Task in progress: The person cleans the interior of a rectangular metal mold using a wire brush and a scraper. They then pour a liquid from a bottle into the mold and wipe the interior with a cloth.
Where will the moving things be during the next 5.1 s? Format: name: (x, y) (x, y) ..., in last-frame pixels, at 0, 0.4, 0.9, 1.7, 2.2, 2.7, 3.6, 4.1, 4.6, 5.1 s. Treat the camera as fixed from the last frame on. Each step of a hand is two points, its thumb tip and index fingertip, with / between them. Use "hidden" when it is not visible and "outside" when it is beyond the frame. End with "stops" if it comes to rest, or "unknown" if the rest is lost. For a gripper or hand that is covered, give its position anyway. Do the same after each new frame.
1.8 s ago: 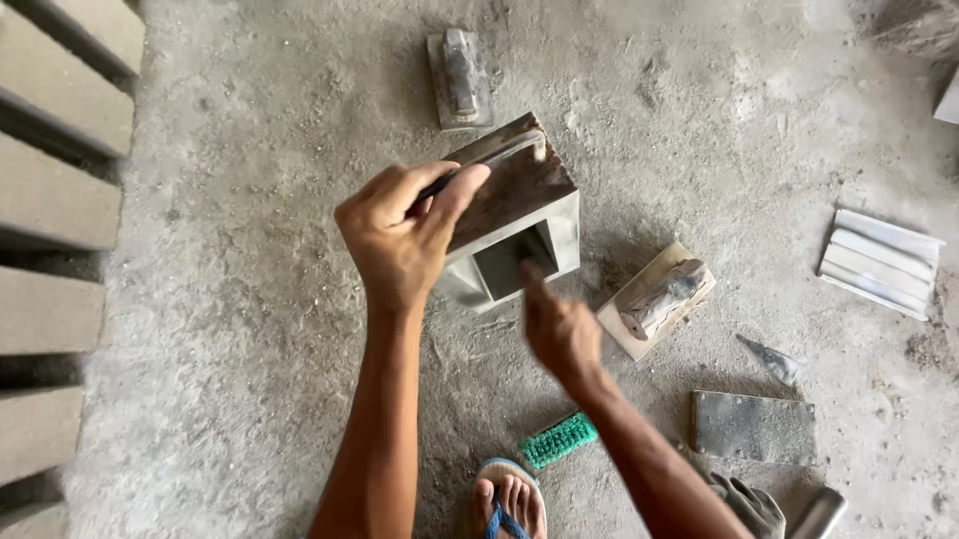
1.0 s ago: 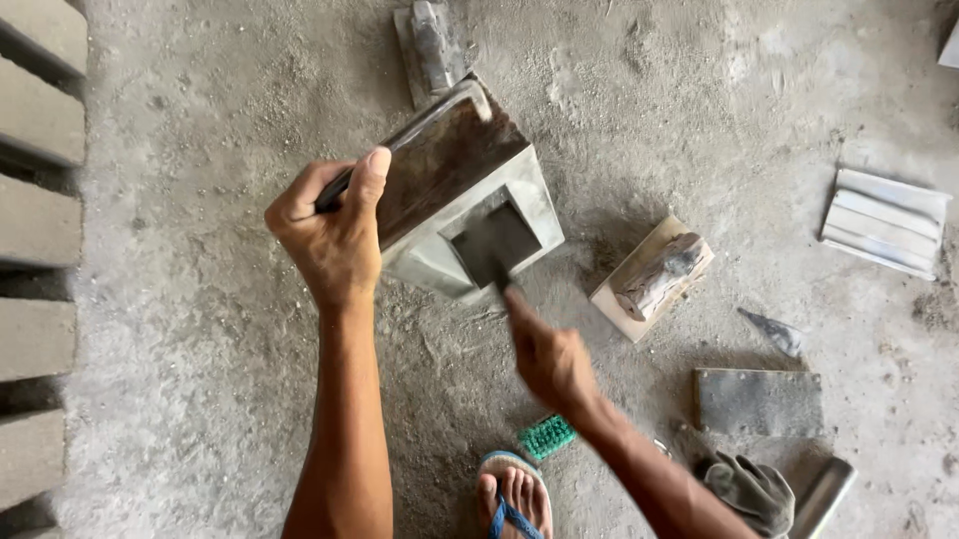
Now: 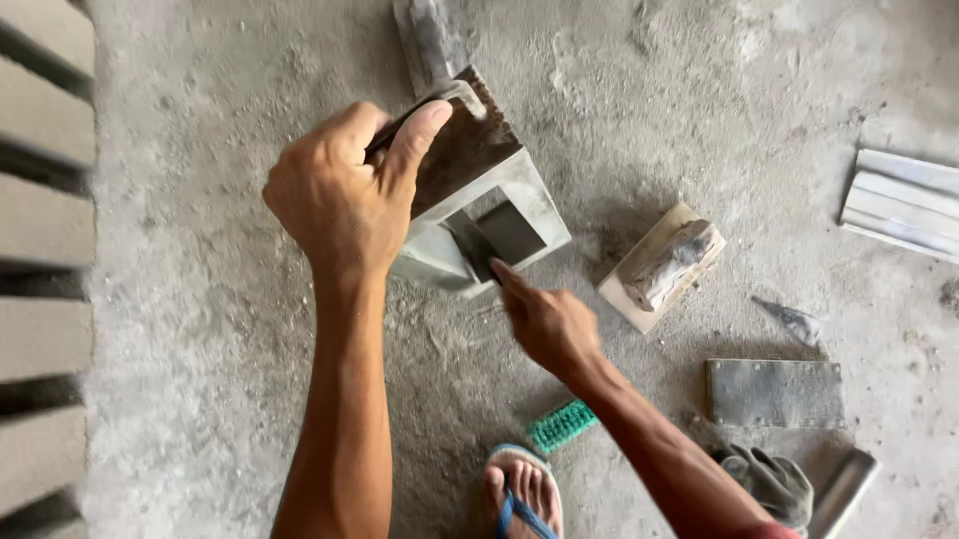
rectangular metal mold with handles: (477, 192) (484, 198) (471, 202) (463, 230) (450, 246) (432, 250) (376, 278) (386, 289) (419, 289) (455, 284)
wire brush: (478, 252) (516, 245) (472, 253) (431, 301) (399, 316) (419, 299) (456, 311) (439, 326) (460, 367) (450, 308)
left hand: (441, 115)/(373, 176) (462, 128)/(395, 182) (425, 155)/(375, 205) (374, 191)/(343, 223) (363, 209)/(326, 244) (341, 216)/(304, 249) (241, 295)/(255, 329) (296, 273)/(297, 262) (334, 247)/(339, 271) (449, 188)/(424, 214)
right hand: (506, 289)/(497, 260) (522, 272)/(518, 241) (481, 265)/(472, 247) (452, 326)/(443, 298) (407, 334)/(391, 293) (428, 337)/(418, 299) (481, 350)/(472, 314) (465, 363)/(450, 337) (503, 418)/(487, 390) (474, 337)/(456, 318)

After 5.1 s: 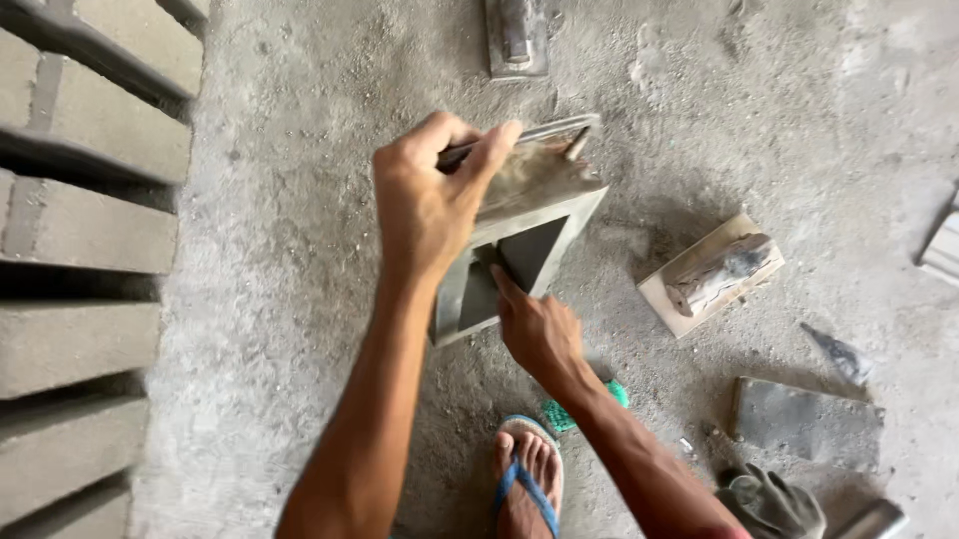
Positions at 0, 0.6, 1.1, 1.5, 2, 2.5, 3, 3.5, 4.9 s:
rectangular metal mold with handles: (509, 228) (573, 216) (580, 230) (565, 236) (549, 258) (465, 285) (472, 293) (482, 274) (451, 252)
wire brush: (491, 265) (522, 266) (529, 292) (520, 309) (512, 275) (505, 306) (545, 298) (471, 354) (410, 310)
left hand: (519, 134)/(490, 158) (655, 105)/(617, 120) (622, 132)/(612, 131) (599, 144)/(589, 145) (557, 154)/(551, 146) (501, 186)/(501, 189) (618, 207)/(626, 187) (337, 313)/(372, 348) (321, 263)/(334, 298)
right hand: (510, 294)/(496, 275) (528, 283)/(519, 257) (544, 338)/(538, 301) (545, 352)/(534, 319) (511, 304)/(506, 274) (537, 364)/(516, 334) (556, 351)/(548, 306) (476, 386)/(473, 348) (420, 327)/(409, 300)

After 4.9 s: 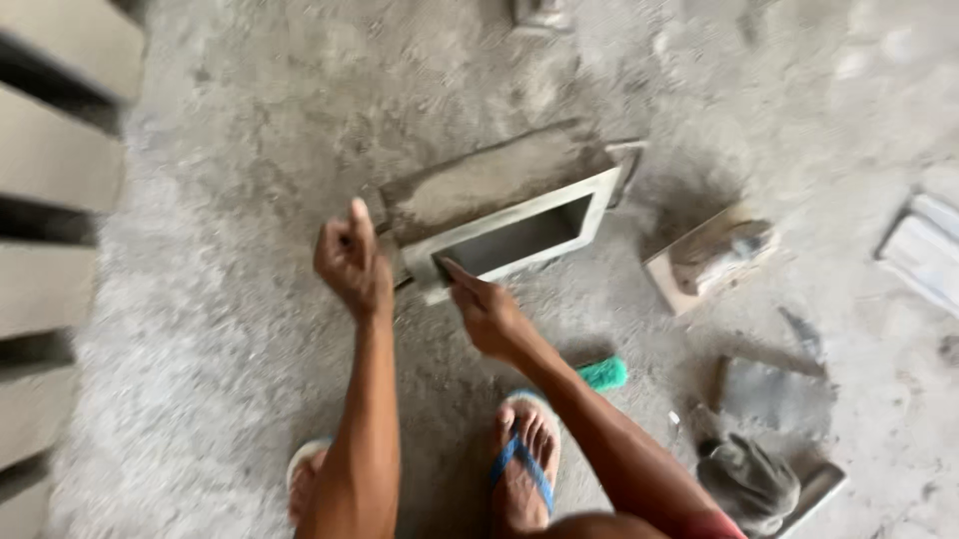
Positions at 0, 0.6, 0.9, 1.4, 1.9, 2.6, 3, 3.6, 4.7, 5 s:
rectangular metal mold with handles: (502, 210) (499, 206) (532, 197) (688, 121) (723, 119) (751, 121) (692, 143) (659, 157) (664, 139) (646, 183)
wire brush: (445, 269) (561, 230) (562, 236) (609, 194) (629, 194) (663, 188) (588, 203) (598, 203) (577, 207) (572, 233)
left hand: (354, 204)/(363, 247) (360, 209)/(372, 258) (392, 176)/(400, 240) (649, 55)/(575, 105) (702, 51)/(617, 100) (797, 28)/(709, 59) (656, 65)/(586, 116) (604, 88)/(547, 144) (605, 72)/(542, 135) (740, 75)/(628, 120)
right hand: (457, 289)/(442, 259) (557, 272)/(550, 237) (575, 293)/(561, 254) (619, 205)/(605, 181) (640, 225)/(629, 194) (667, 211)/(662, 182) (590, 237)/(568, 209) (596, 208)/(585, 196) (583, 250)/(570, 210) (574, 274)/(565, 239)

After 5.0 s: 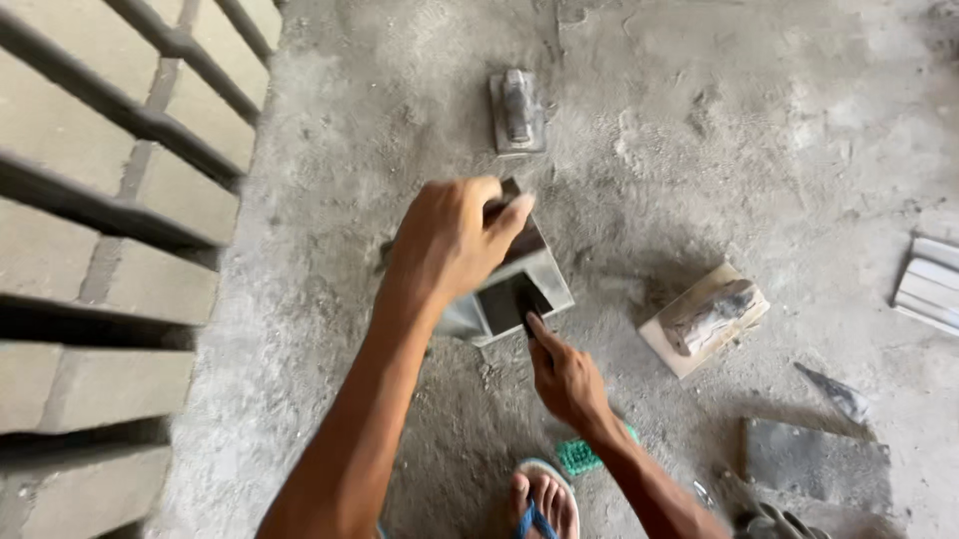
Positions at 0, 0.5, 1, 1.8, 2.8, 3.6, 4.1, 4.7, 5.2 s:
rectangular metal mold with handles: (502, 273) (500, 263) (519, 231) (538, 232) (558, 231) (534, 255) (421, 307) (475, 333) (477, 332)
wire brush: (529, 311) (517, 313) (542, 300) (503, 314) (545, 309) (622, 361) (568, 257) (657, 278) (515, 364)
left hand: (535, 204)/(488, 235) (506, 206)/(508, 192) (497, 194)/(491, 181) (527, 207)/(530, 198) (552, 198)/(545, 189) (533, 148)/(499, 178) (296, 261)/(292, 297) (352, 319)/(352, 327) (417, 318)/(386, 272)
right hand: (533, 345)/(526, 317) (515, 333)/(503, 320) (554, 326)/(543, 306) (506, 307)/(515, 329) (547, 331)/(547, 304) (608, 412)/(609, 389) (530, 299)/(528, 306) (606, 317)/(602, 318) (512, 404)/(500, 394)

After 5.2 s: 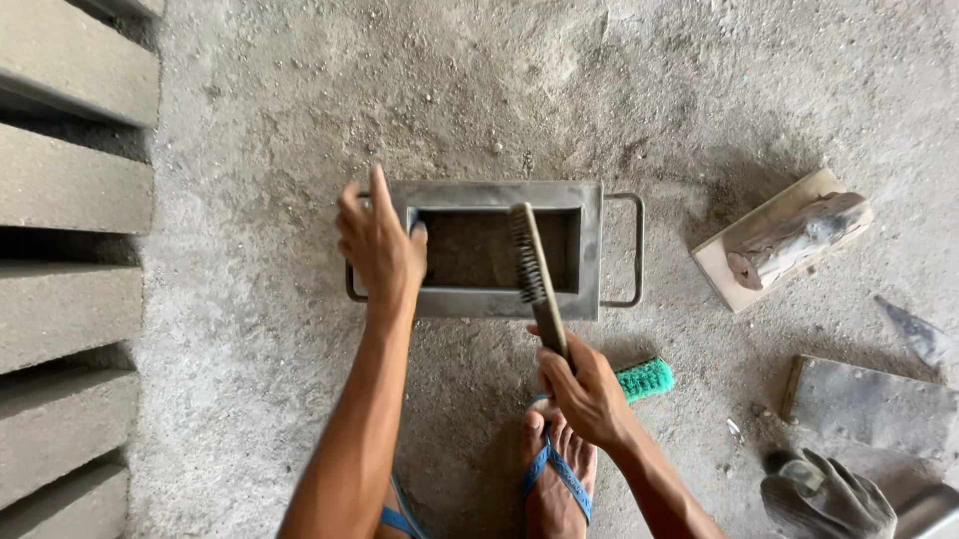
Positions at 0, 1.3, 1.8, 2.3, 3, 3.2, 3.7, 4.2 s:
rectangular metal mold with handles: (494, 249) (485, 252) (485, 252) (485, 252) (485, 252) (485, 252) (485, 252) (485, 195)
wire brush: (539, 287) (720, 386) (748, 374) stops
gray cloth glove: (824, 500) (824, 500) (840, 506) (781, 451) (854, 412) stops
small glass bottle: hidden hidden hidden hidden (877, 448) (780, 370) (692, 276) (672, 266)
left hand: (417, 230)/(372, 166) (763, 373)/(747, 355) (824, 472)/(829, 470) (815, 452)/(828, 451) (883, 474)/(898, 437) (775, 382)/(778, 342) (341, 239)/(319, 246) (325, 124)/(337, 175)
right hand: (544, 353)/(527, 335) (772, 423)/(719, 415) (883, 533)/(939, 534) (904, 504)/(910, 491) (880, 485)/(836, 451) (783, 367)/(724, 360) (749, 260)/(707, 267) (718, 258)/(658, 250)

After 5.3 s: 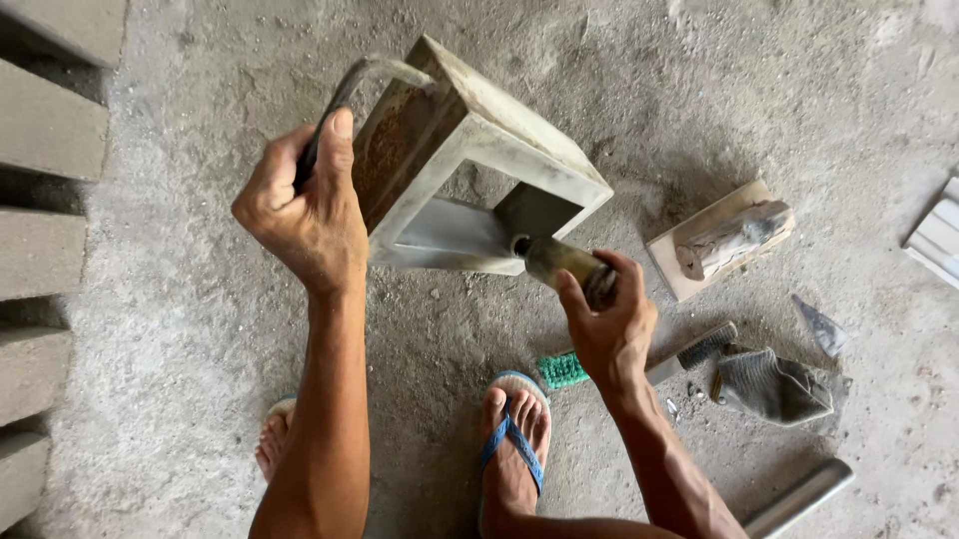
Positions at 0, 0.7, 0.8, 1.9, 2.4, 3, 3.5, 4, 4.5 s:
rectangular metal mold with handles: (477, 168) (509, 157) (511, 161) (426, 208) (439, 214) (544, 202) (546, 200) (558, 175) (517, 195)
small glass bottle: (566, 265) (599, 260) (604, 257) (507, 294) (532, 274) (722, 284) (672, 276) (650, 297) (599, 280)
left hand: (340, 115)/(338, 139) (390, 168)/(422, 181) (396, 181)/(429, 196) (457, 26)/(449, 37) (432, 20)/(437, 31) (695, 156)/(677, 174) (398, 139)/(392, 166) (409, 82)/(395, 145) (378, 130)/(378, 181)
right hand: (559, 277)/(594, 254) (648, 266)/(634, 275) (652, 267)/(634, 270) (508, 305)/(536, 279) (572, 283)/(556, 277) (758, 311)/(715, 291) (711, 295)/(671, 285) (691, 315)/(685, 300) (601, 289)/(629, 272)

